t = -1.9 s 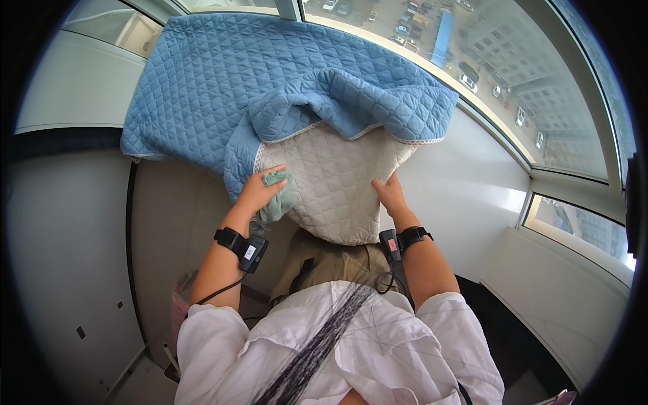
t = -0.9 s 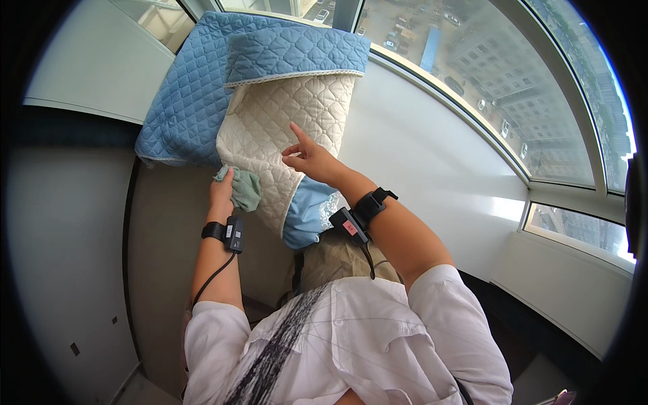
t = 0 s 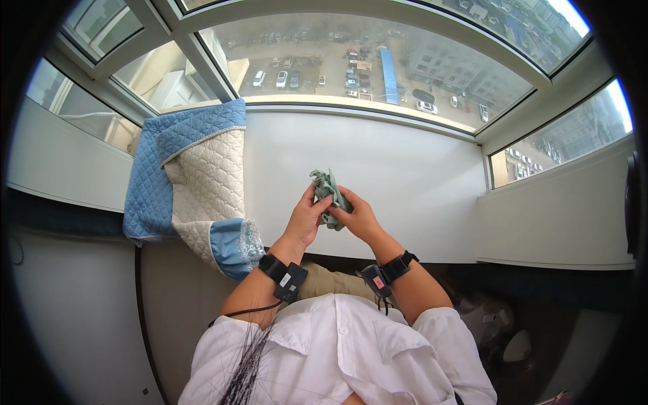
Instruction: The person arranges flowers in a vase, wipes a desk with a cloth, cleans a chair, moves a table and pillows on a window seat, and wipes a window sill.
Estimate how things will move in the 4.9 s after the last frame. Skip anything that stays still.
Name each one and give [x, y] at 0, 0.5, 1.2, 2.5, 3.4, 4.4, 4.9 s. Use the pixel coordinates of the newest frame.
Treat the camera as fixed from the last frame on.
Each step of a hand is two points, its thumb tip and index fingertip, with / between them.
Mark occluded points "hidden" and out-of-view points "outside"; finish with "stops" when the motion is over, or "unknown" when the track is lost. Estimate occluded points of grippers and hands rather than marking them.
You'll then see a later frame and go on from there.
light green cloth: [328, 197] [405, 201] [426, 200] [407, 178] [406, 181] [412, 180] [411, 180]
darker green cloth: hidden hidden hidden [464, 173] [429, 143] [459, 146] [435, 133]
left hand: [329, 197]/[326, 182] [390, 186]/[388, 170] [412, 188]/[405, 186] [413, 187]/[382, 160] stops
right hand: [332, 208]/[333, 191] [430, 192]/[417, 187] [451, 199]/[441, 190] [455, 174]/[468, 169] [436, 153]/[441, 143] [454, 146]/[462, 138] [435, 144]/[433, 129]

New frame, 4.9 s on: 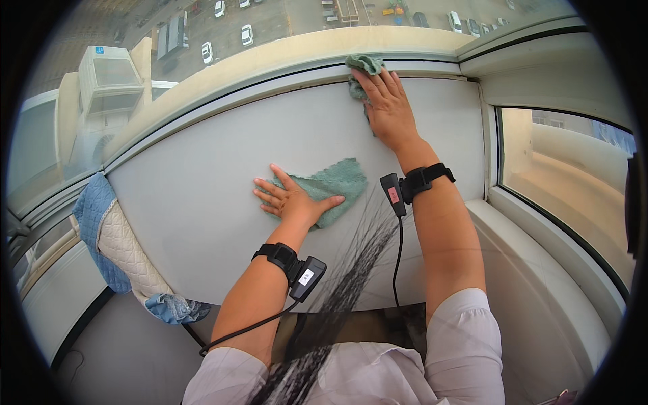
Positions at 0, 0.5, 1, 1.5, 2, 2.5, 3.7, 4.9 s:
light green cloth: [329, 188] [234, 181] [236, 188] [237, 184] [239, 183] [239, 185] [236, 184] hidden
darker green cloth: [364, 77] [370, 76] [188, 124] [248, 100] [414, 77] [254, 97] [260, 100] [482, 122]
left hand: [339, 200]/[269, 170] [243, 188]/[189, 184] [251, 190]/[194, 182] stops
right hand: [371, 100]/[357, 71] [377, 99]/[362, 72] [209, 133]/[187, 128] [273, 111]/[243, 102] [409, 97]/[405, 70] [272, 113]/[246, 98] [258, 127]/[247, 105] [472, 138]/[485, 118]

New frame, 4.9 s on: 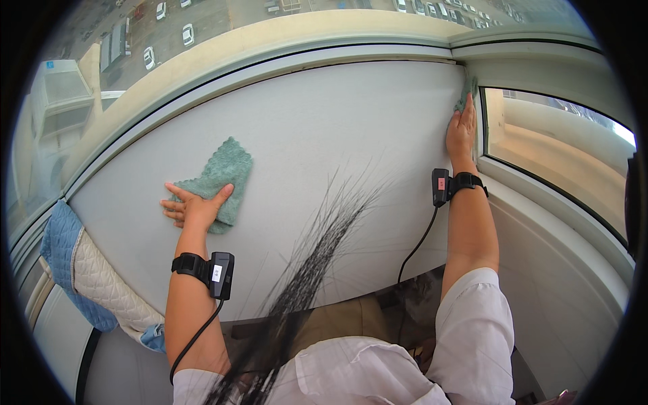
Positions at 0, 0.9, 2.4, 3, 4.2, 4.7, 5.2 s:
light green cloth: hidden [216, 181] [202, 189] [166, 235] [169, 236] stops
darker green cloth: [466, 98] [482, 144] [333, 257] [413, 180] [435, 129] [173, 184] [459, 95]
right hand: [457, 113]/[468, 95] [459, 151]/[478, 139] [341, 275]/[334, 263] [402, 195]/[412, 178] [421, 139]/[436, 126] [186, 198]/[170, 182] [443, 105]/[454, 94]

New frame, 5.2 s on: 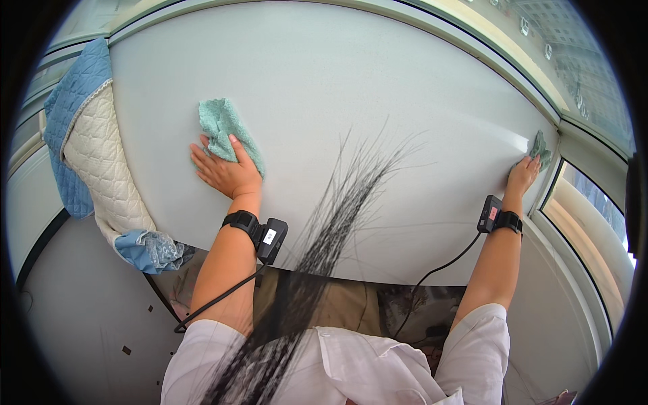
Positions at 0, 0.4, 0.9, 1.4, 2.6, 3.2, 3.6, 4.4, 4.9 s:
light green cloth: [226, 132] [225, 134] [148, 126] [135, 124] [134, 123] [132, 121] [139, 141] stops
darker green cloth: [539, 152] [495, 92] [436, 51] [232, 17] [158, 34] [158, 111] [213, 221] [184, 153] [183, 109]
left hand: [233, 137]/[200, 138] [238, 137]/[200, 138] [144, 132]/[125, 120] [141, 131]/[129, 119] [143, 131]/[130, 121] [142, 125]/[127, 117] [143, 149]/[133, 132] stops
right hand: [525, 152]/[534, 149] [469, 88]/[486, 81] [405, 47]/[429, 39] [204, 40]/[216, 16] [162, 49]/[153, 38] [171, 134]/[157, 127] [226, 247]/[210, 238] [203, 163]/[183, 149] [190, 142]/[176, 119]

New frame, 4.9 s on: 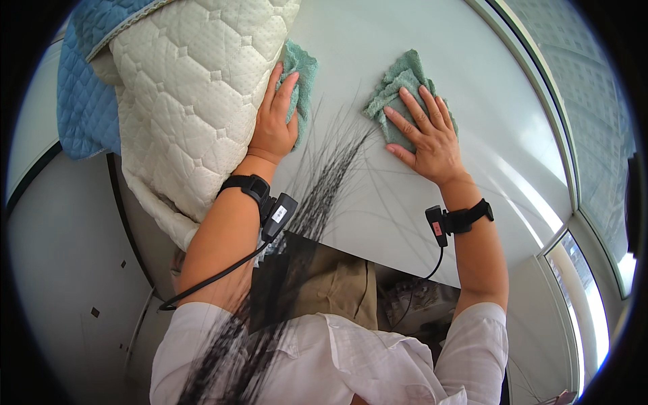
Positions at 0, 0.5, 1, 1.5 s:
darker green cloth: [407, 99] [437, 1] [352, 191] [397, 161]
right hand: [394, 139]/[392, 104] [408, 17]/outside [344, 231]/[326, 215] [396, 186]/[386, 165]

